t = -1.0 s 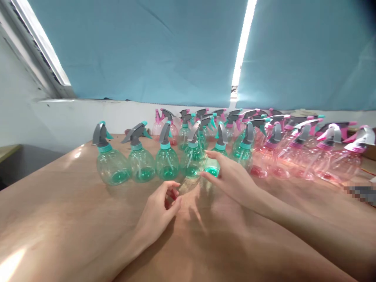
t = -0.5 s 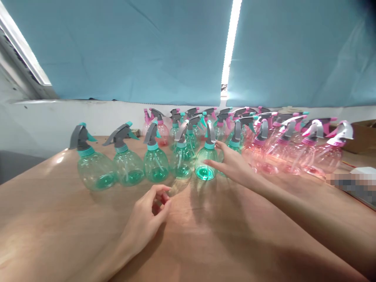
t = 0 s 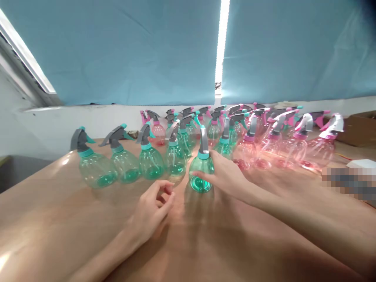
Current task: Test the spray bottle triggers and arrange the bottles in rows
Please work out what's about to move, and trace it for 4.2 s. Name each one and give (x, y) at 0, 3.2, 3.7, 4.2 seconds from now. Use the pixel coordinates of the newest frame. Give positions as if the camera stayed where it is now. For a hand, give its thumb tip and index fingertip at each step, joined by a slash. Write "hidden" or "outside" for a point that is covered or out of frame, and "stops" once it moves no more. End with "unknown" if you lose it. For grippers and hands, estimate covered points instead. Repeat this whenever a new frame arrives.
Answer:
right hand: (194, 171)/(204, 158) (251, 197)/(239, 180) stops

